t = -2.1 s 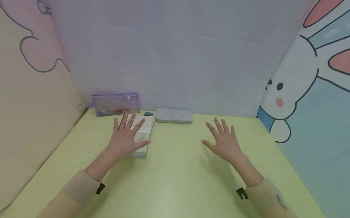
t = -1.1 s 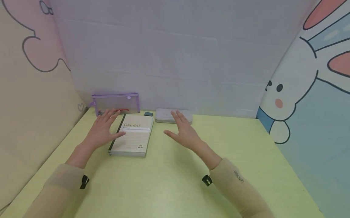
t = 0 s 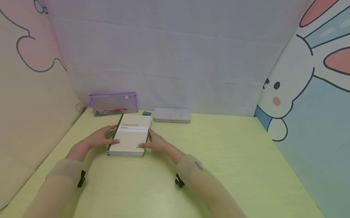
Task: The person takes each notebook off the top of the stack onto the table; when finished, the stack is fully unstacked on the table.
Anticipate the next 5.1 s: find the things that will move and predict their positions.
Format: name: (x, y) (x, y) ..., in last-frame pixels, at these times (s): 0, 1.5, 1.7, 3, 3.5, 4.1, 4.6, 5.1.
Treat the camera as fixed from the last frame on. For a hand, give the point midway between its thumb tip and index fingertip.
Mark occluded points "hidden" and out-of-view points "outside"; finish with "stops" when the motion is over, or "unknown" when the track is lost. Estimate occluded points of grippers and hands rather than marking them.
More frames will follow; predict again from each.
beige notebook with dark spine: (131, 133) (136, 125) (139, 122) (168, 128) (169, 136) (170, 139) stops
left hand: (116, 133) (122, 121) (124, 119) (152, 123) (157, 133) (157, 138) (155, 137) (143, 130)
right hand: (143, 136) (150, 130) (155, 127) (184, 126) (184, 132) (184, 136) (183, 135) (173, 131)

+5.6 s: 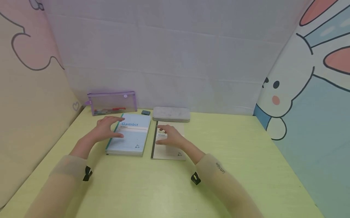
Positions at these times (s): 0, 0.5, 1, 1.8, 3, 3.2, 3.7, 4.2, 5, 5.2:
light blue notebook: (130, 133) (130, 133) (132, 134) (132, 133) (140, 122) (144, 119) (156, 112) (172, 107) (200, 116) (205, 120)
left hand: (123, 128) (113, 131) (114, 133) (116, 135) (124, 121) (126, 118) (138, 111) (154, 107) (184, 115) (189, 119)
right hand: (156, 134) (144, 136) (142, 138) (144, 138) (155, 126) (158, 123) (170, 114) (186, 109) (214, 116) (219, 119)

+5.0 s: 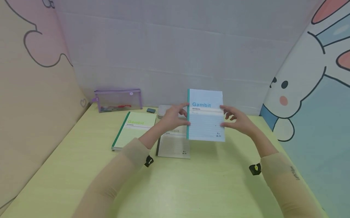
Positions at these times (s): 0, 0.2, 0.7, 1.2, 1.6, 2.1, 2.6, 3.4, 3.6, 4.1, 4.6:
light blue notebook: (206, 114) (211, 119) (214, 130) (210, 137) (209, 140) stops
left hand: (189, 113) (195, 118) (199, 129) (196, 136) (195, 139) (196, 136) (186, 126) (159, 117) (149, 118) (131, 123) (125, 129)
right hand: (219, 115) (224, 118) (226, 129) (220, 137) (219, 139) (214, 131) (206, 122) (180, 116) (171, 120) (155, 130) (149, 136)

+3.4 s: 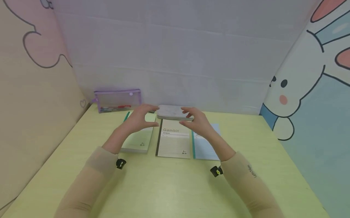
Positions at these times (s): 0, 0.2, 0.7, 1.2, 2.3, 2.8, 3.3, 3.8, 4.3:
light green notebook: (135, 131) (135, 131) (135, 131) (135, 131) (135, 130) (136, 130) (143, 124) (153, 115) (166, 109)
left hand: (158, 117) (148, 118) (131, 123) (124, 129) (123, 129) (125, 126) (127, 120) (135, 114) (147, 106)
right hand: (179, 116) (170, 120) (154, 130) (148, 135) (147, 136) (150, 135) (156, 128) (166, 117) (180, 108)

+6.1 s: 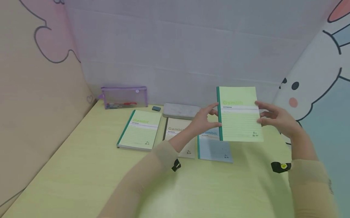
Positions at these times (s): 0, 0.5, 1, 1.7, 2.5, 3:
light green notebook: (239, 113) (248, 125) (248, 136) (250, 142) (248, 144) (248, 144)
left hand: (219, 113) (230, 127) (231, 137) (231, 149) (228, 142) (213, 127)
right hand: (255, 112) (264, 123) (263, 134) (263, 139) (258, 132) (246, 120)

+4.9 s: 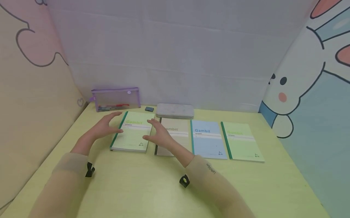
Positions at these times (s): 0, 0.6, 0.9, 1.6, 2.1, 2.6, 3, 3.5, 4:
light green notebook: (133, 130) (133, 131) (134, 131) (133, 131) (133, 130) (134, 127) (142, 120) (151, 110) (165, 104)
left hand: (121, 122) (119, 128) (120, 129) (121, 129) (120, 129) (121, 123) (125, 118) (132, 108) (145, 103)
right hand: (144, 128) (143, 134) (143, 135) (143, 135) (143, 135) (147, 130) (155, 122) (166, 110) (181, 104)

